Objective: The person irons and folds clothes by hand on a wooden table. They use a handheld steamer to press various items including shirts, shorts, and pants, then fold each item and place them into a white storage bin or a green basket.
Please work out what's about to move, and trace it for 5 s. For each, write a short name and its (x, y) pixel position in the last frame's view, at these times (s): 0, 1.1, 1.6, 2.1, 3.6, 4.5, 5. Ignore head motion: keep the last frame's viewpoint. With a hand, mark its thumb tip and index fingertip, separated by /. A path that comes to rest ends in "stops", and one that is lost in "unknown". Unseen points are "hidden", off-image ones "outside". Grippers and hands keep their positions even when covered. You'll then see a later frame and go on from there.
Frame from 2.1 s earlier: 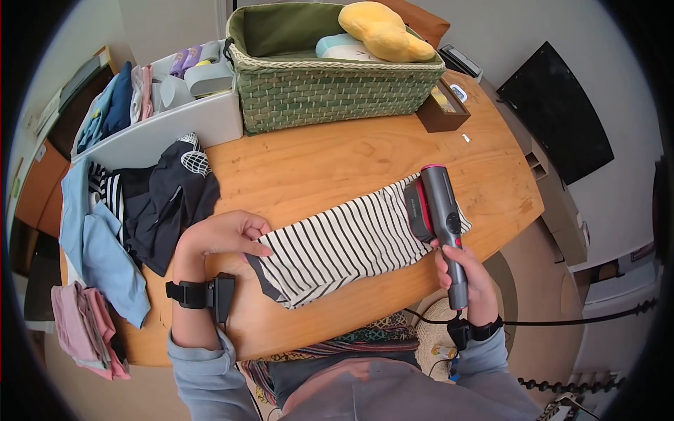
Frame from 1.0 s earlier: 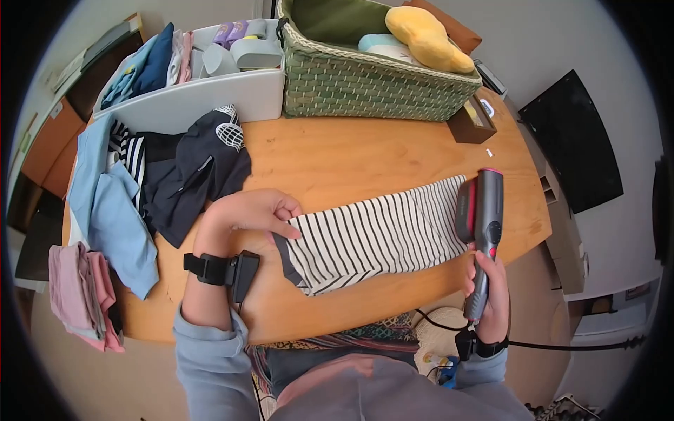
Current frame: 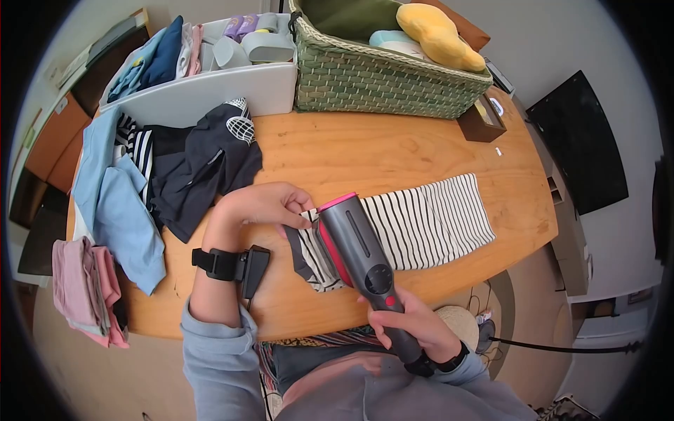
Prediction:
black and white striped garment: (400, 228) (382, 234) (393, 230) (392, 230) (353, 201) (418, 222) (405, 220)
gray and pink handheld steamer: (366, 263) (445, 247) (476, 233) (494, 221) (518, 198) stops
left hand: (310, 226)/(313, 225) (309, 235)/(313, 228) (308, 236)/(312, 228) (309, 235)/(313, 227) (292, 181)/(287, 144) (404, 201)/(411, 166) (369, 171)/(356, 146)
right hand: (372, 317)/(362, 298) (447, 293)/(434, 280) (481, 263)/(466, 260) (497, 242)/(484, 240) unknown

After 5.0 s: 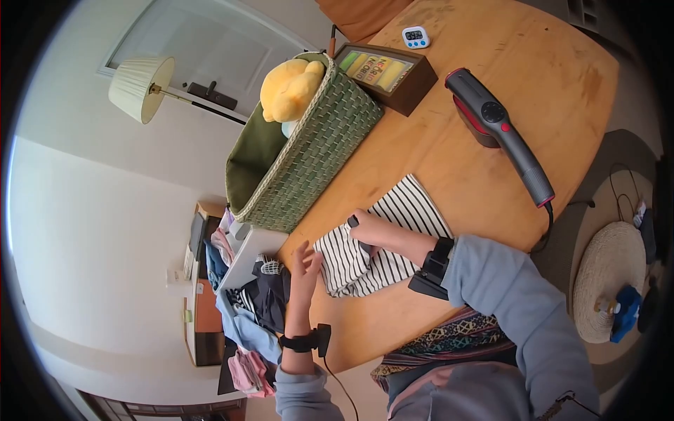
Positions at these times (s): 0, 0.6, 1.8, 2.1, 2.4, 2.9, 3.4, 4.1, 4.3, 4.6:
black and white striped garment: (379, 261) (375, 263) (343, 279) (334, 283) (348, 269) (345, 268) (321, 265) (281, 306) (223, 334) (200, 358)
left hand: (320, 254)/(310, 241) (353, 283)/(319, 247) (303, 283)/(290, 268) (297, 272)/(277, 246) (315, 262)/(314, 258) (324, 256)/(332, 249) (294, 253)/(309, 244) (282, 317)/(277, 293) (232, 339)/(226, 322) (203, 367)/(196, 354)
right hand: (352, 232)/(348, 220) (344, 234)/(339, 229) (340, 251)/(338, 237) (325, 245)/(325, 258) (331, 232)/(326, 244) (340, 243)/(334, 235) (330, 246)/(327, 240) (335, 259)/(330, 249) (339, 256)/(334, 252) (339, 251)/(335, 251)

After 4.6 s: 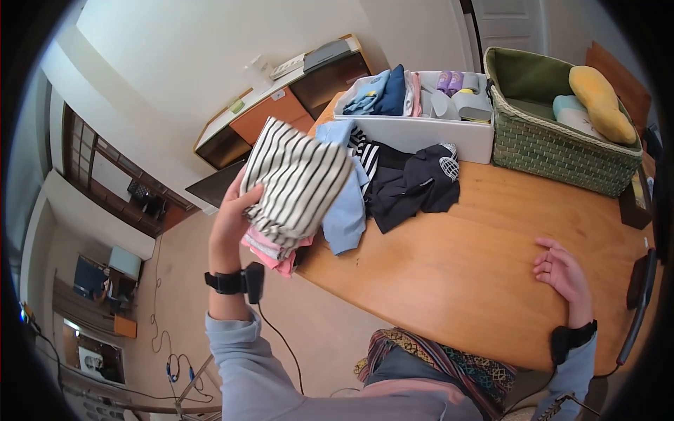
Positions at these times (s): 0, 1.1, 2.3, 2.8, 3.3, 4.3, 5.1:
black and white striped garment: (295, 181) (269, 227) stops
light blue collared shirt: (345, 205) (345, 205) (345, 205) (350, 190) (365, 162) (555, 231) (575, 260)
left hand: (263, 187)/(266, 161) (249, 202)/(242, 179) (305, 205)/(289, 181) (328, 177)/(328, 162) (322, 149)/(315, 123) (508, 274)/(535, 232) (530, 271)/(548, 248)
right hand: (553, 249)/(540, 240) (554, 249)/(542, 245) (554, 252)/(543, 247) (555, 252)/(544, 248) (555, 252)/(543, 249) (553, 257)/(541, 238) (563, 263)/(545, 241)

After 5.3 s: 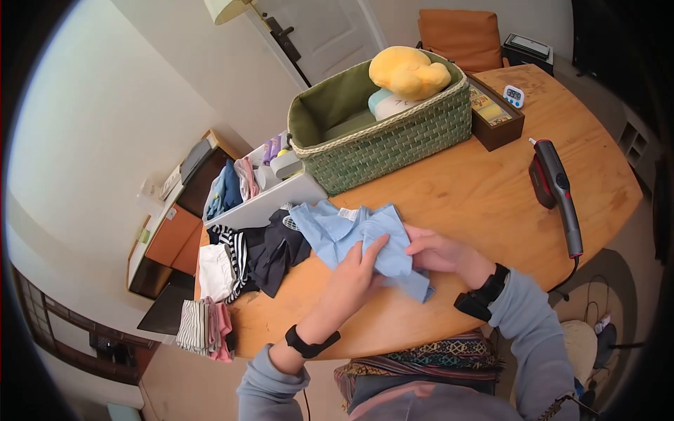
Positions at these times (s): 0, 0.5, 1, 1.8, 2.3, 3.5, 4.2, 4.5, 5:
light blue collared shirt: (369, 237) (351, 291) (365, 285) (350, 301) (395, 274) (399, 278) (400, 280) (393, 289) (400, 280)
left hand: (380, 271)/(383, 236) (343, 258)/(335, 214) (378, 328)/(299, 260) (195, 247)/(198, 231) (317, 258)/(309, 233) (276, 303)/(272, 289) (372, 301)/(379, 276) (355, 289)/(357, 261) (367, 296)/(368, 263)
right hand: (406, 249)/(378, 231) (353, 252)/(350, 228) (356, 197)/(361, 190) (431, 120)/(443, 89) (441, 217)/(436, 173) (524, 240)/(530, 239) (416, 261)/(427, 256) (397, 277)/(391, 258) (425, 238)/(413, 208)

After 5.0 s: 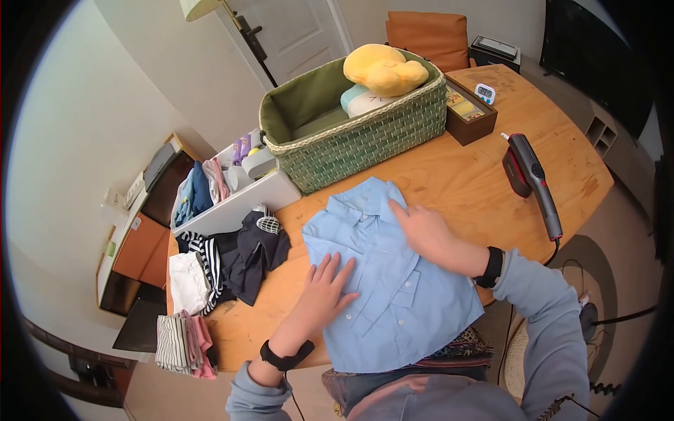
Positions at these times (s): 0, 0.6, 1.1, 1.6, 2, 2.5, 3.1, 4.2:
gray and pink handheld steamer: (531, 176) (531, 176) (531, 176) (531, 176) (531, 176) (531, 176) (531, 176) (424, 208)
light blue collared shirt: (386, 276) (391, 276) (391, 277) (373, 233) (381, 272) (401, 270) (385, 271) (382, 271)
left hand: (355, 296)/(353, 261) (347, 285)/(336, 253) (316, 245)/(310, 236) (288, 230)/(292, 213) (301, 288)/(311, 282) (346, 260)/(340, 257) (338, 257)/(336, 261) (336, 266)/(336, 260)
right hand: (408, 232)/(394, 203) (430, 213)/(428, 187) (416, 211)/(405, 200) (427, 184)/(418, 177) (453, 242)/(442, 242) (436, 215)/(443, 206) (391, 266)/(378, 230) (437, 248)/(441, 235)

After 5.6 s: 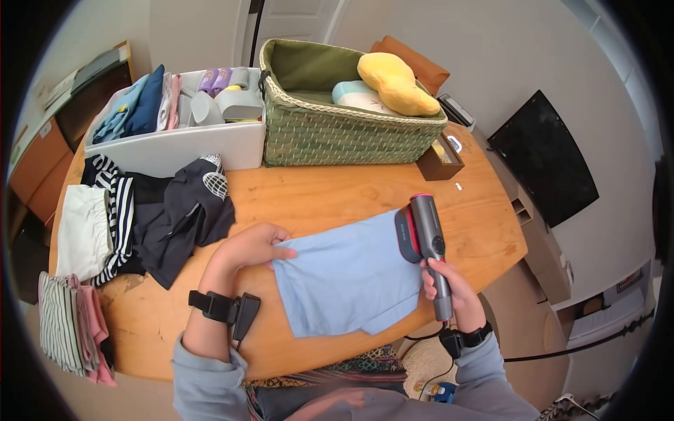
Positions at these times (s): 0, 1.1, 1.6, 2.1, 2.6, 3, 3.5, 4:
gray and pink handheld steamer: (429, 240) (353, 294) (413, 279) (446, 268) (350, 315) (354, 312) (410, 288) (447, 272)
light blue collared shirt: (345, 276) (371, 263) (342, 276) (348, 275) (361, 264) (365, 264) (341, 277) (348, 275)
left hand: (295, 255)/(293, 253) (295, 268)/(292, 259) (295, 269)/(294, 258) (294, 268)/(294, 257) (295, 267)/(295, 254) (295, 276)/(300, 258) stops
right hand: (432, 260)/(424, 265) (366, 329)/(353, 327) (420, 305)/(408, 306) (447, 291)/(438, 291) (370, 351)/(358, 344) (369, 348)/(355, 342) (421, 319)/(407, 319) (450, 295)/(440, 296)

